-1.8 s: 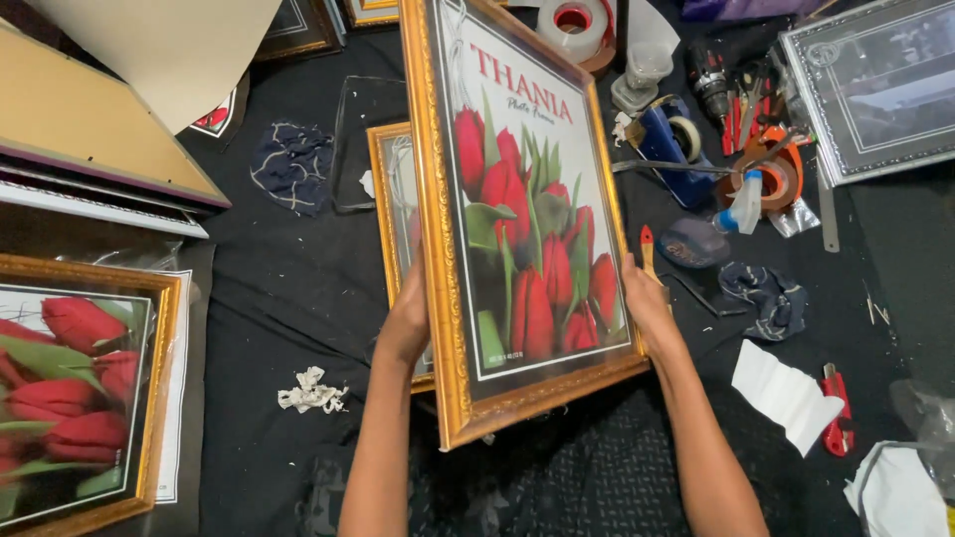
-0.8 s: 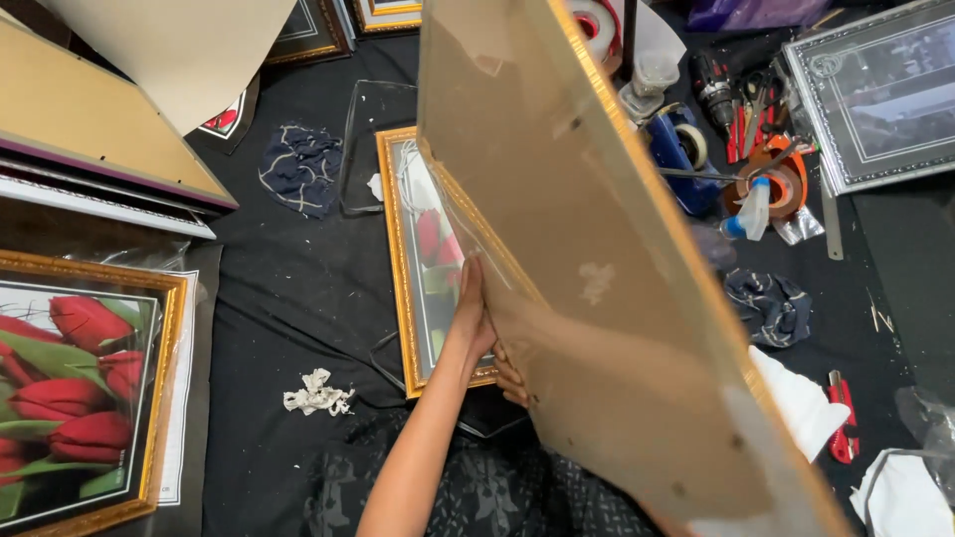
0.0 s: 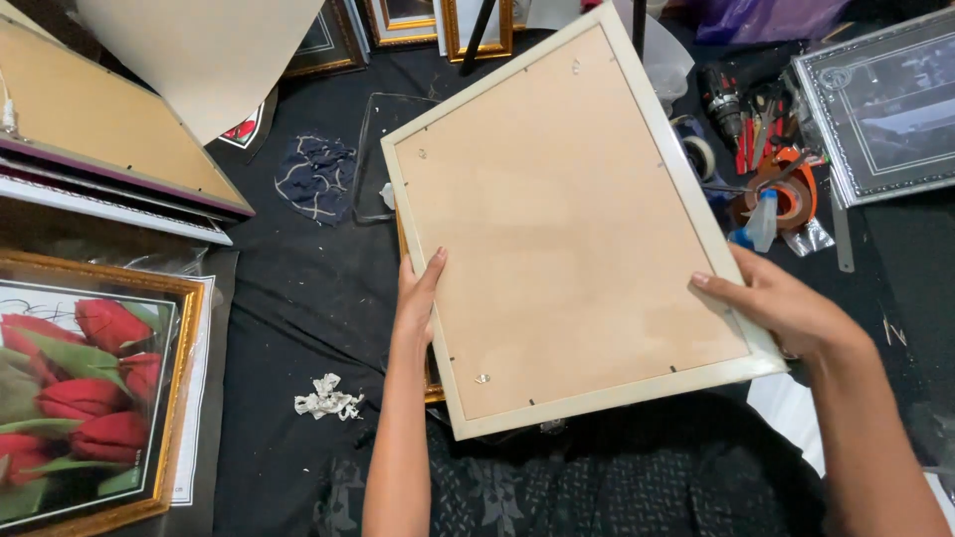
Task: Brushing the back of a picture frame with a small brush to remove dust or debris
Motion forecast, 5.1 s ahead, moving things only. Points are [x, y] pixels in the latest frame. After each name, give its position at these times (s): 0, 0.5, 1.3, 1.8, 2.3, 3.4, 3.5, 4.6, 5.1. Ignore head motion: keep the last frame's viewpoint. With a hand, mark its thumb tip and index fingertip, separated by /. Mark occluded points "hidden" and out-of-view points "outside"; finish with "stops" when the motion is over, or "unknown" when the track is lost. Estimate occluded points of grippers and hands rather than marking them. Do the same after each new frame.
gold picture frame with tulip print and beige back: [564, 236] [531, 252] [519, 247] stops
small wooden brush with red-tipped handle: [662, 271] [662, 271] [662, 271] [657, 283] [667, 293] [581, 338] [537, 354] [548, 353] [571, 346]
left hand: [443, 249]/[434, 243] [421, 259]/[416, 261] [447, 274]/[430, 254] [510, 305]/[480, 269] [511, 370]/[505, 326] [506, 363]/[500, 310] [506, 358]/[501, 305] [440, 303]/[412, 276] [451, 305]/[415, 278]
right hand: [696, 281]/[683, 255] [625, 292]/[628, 294] [616, 288]/[639, 286] [645, 300]/[669, 301] [664, 315]/[667, 285] [575, 343]/[579, 347] [515, 363]/[524, 362] [536, 360]/[532, 351] [570, 364]/[571, 348]

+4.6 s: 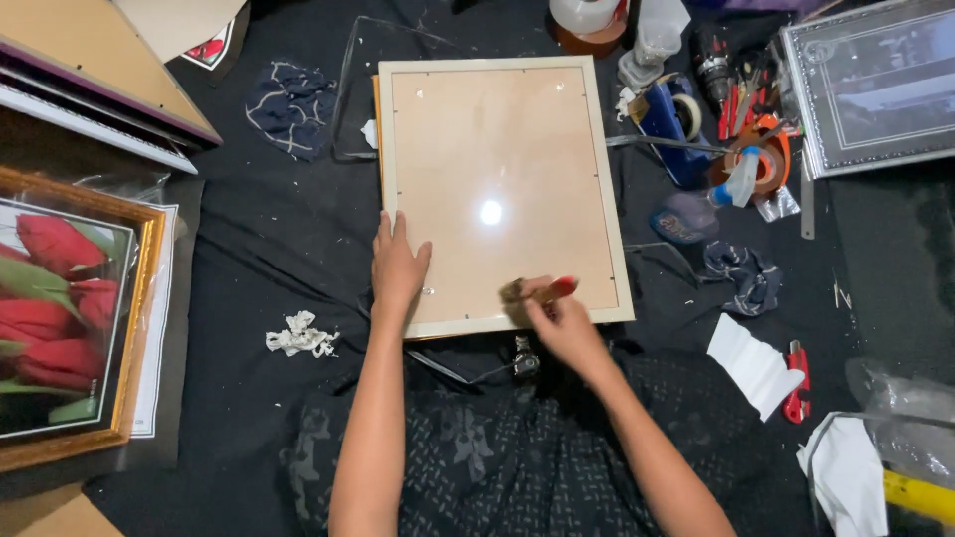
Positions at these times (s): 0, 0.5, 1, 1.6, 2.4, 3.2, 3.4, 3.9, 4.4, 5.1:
small wooden brush with red-tipped handle: [537, 292] [558, 291] [618, 272] [410, 314] [543, 287] [648, 276] [691, 291] [403, 324] [601, 296] [440, 264]
left hand: [427, 244]/[399, 216] [438, 247]/[401, 218] [439, 242]/[400, 217] [419, 208]/[383, 204] [379, 191]/[348, 187] [374, 195]/[359, 192] [376, 197]/[362, 193] [349, 190]/[338, 190] [358, 194]/[349, 193] [361, 191]/[355, 192]
right hand: [523, 301]/[519, 293] [555, 309]/[556, 295] [606, 271]/[608, 266] [391, 330]/[399, 324] [551, 310]/[538, 283] [640, 268]/[646, 260] [668, 288]/[677, 283] [396, 336]/[389, 323] [592, 293]/[593, 285] [434, 278]/[427, 263]

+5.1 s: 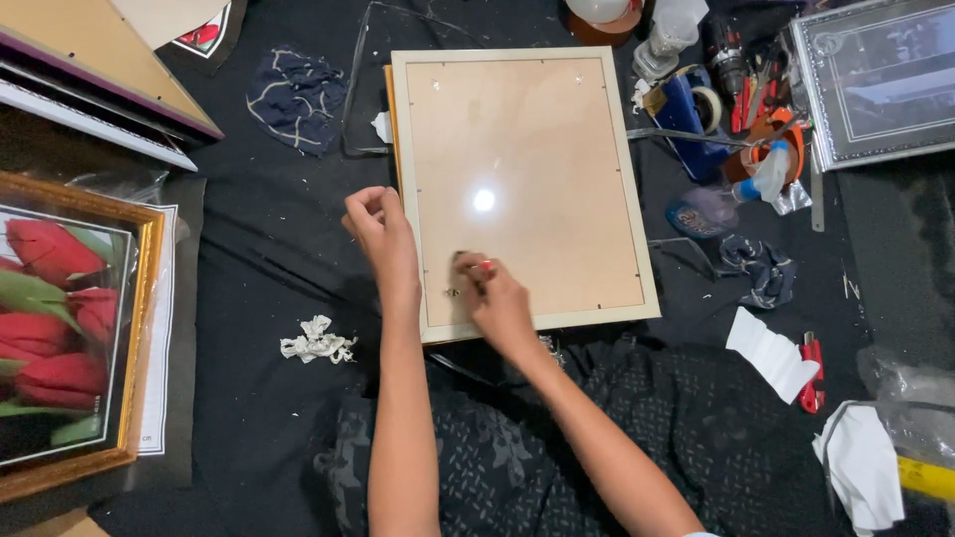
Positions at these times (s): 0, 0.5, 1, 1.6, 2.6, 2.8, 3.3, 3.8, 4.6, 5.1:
small wooden brush with red-tipped handle: [472, 267] [606, 248] [673, 250] [432, 243] [438, 237] [409, 238] [679, 208] [528, 201] [627, 187] [531, 184]
left hand: [392, 192]/[384, 194] [391, 196]/[381, 196] [398, 196]/[389, 196] [372, 192]/[367, 199] [378, 194]/[375, 198] [361, 194]/[361, 202] [463, 236]/[432, 226] [534, 319]/[503, 266] [542, 298]/[509, 243] [519, 268]/[491, 246]
right hand: [463, 281]/[456, 266] [589, 239]/[592, 236] [660, 258]/[671, 257] [413, 248]/[409, 235] [441, 255]/[426, 234] [385, 257]/[378, 245] [668, 208]/[671, 198] [531, 220]/[523, 195] [616, 185]/[621, 178] [525, 192]/[526, 182]

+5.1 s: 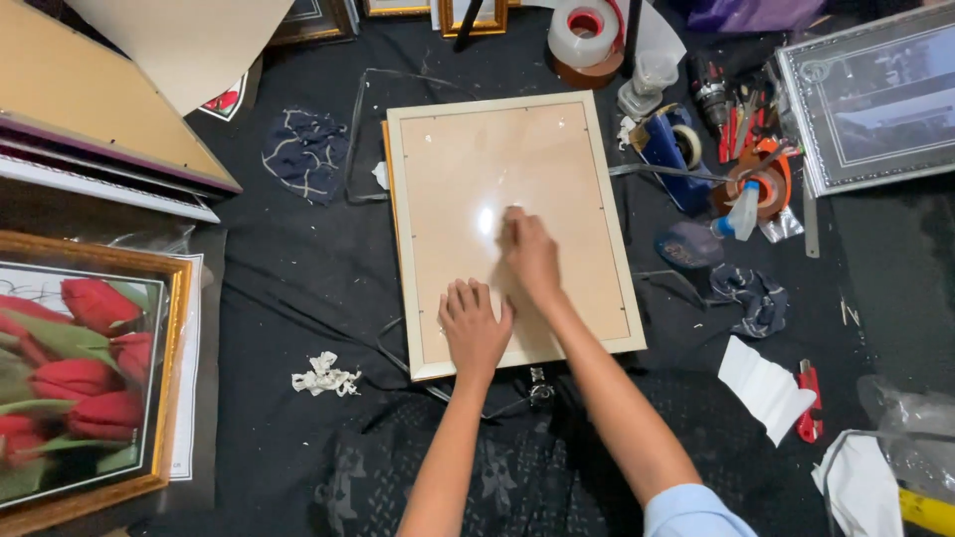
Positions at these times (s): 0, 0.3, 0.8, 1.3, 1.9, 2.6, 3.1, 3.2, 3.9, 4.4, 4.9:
small wooden brush with red-tipped handle: [512, 225] [416, 228] [671, 235] [447, 221] [566, 196] [508, 208] [537, 193] [595, 193] [441, 204] [560, 165] [516, 176]
left hand: [503, 303]/[477, 283] [502, 322]/[481, 303] [505, 294]/[479, 278] [511, 307]/[484, 285] [462, 282]/[417, 265] [438, 274]/[400, 276] stops
right hand: [507, 234]/[507, 223] [407, 239]/[409, 232] [665, 241]/[664, 238] [446, 236]/[437, 215] [560, 201]/[555, 191] [502, 222]/[503, 207] [526, 191]/[526, 185] [587, 194]/[588, 182] [447, 222]/[436, 199] [546, 165]/[552, 159] [515, 196]/[513, 178]

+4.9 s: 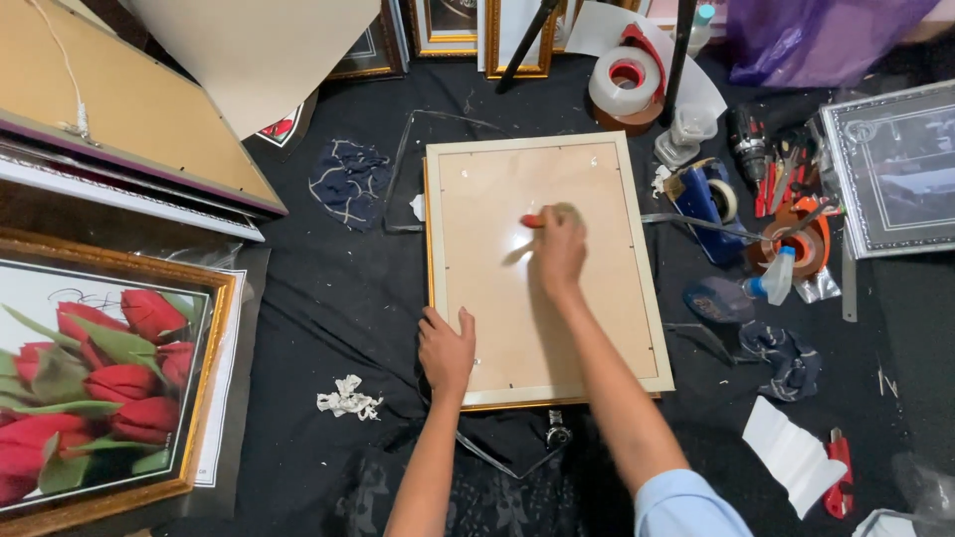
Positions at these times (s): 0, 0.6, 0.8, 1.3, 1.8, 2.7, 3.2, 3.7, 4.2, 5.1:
small wooden brush with red-tipped handle: [546, 219] [539, 204] [650, 199] [491, 217] [519, 192] [407, 194] [621, 160] [512, 167] [486, 147] [518, 134]
right hand: [544, 239]/[543, 221] [525, 199]/[535, 197] [645, 195]/[660, 191] [492, 241]/[488, 215] [508, 189]/[513, 186] [402, 205]/[399, 194] [612, 162]/[622, 158] [512, 185]/[506, 167] [479, 151]/[483, 147] [521, 145]/[516, 136]

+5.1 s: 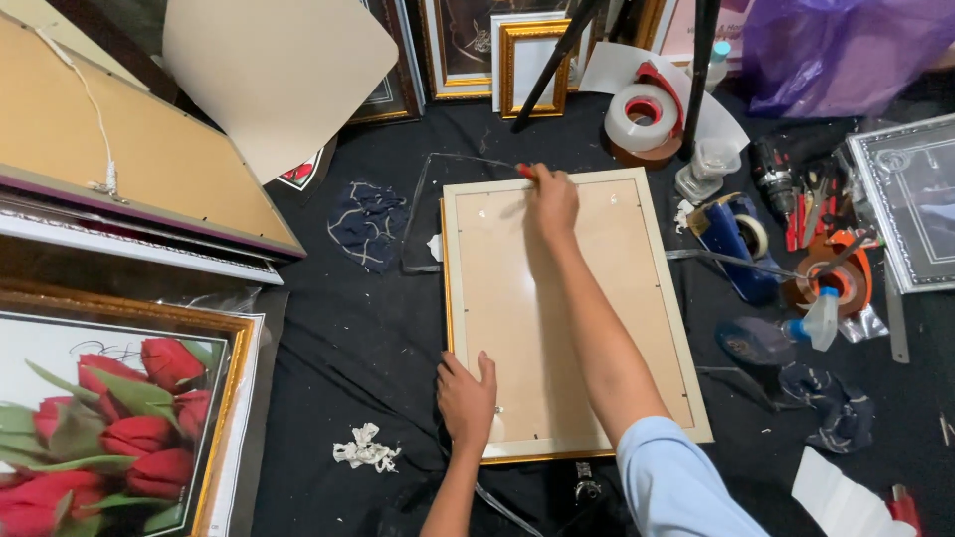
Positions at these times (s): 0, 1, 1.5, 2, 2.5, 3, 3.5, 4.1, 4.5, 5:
small wooden brush with red-tipped handle: [533, 175] [479, 277] [629, 168] [456, 181] [623, 188] [468, 212] [634, 205] [528, 224] [665, 231] [423, 283]
right hand: [536, 185]/[531, 177] [463, 289]/[468, 283] [627, 182]/[625, 173] [456, 194]/[453, 171] [624, 202]/[626, 194] [455, 218]/[462, 208] [634, 221]/[632, 206] [513, 219]/[520, 217] [664, 244]/[662, 230] [408, 289]/[414, 286]

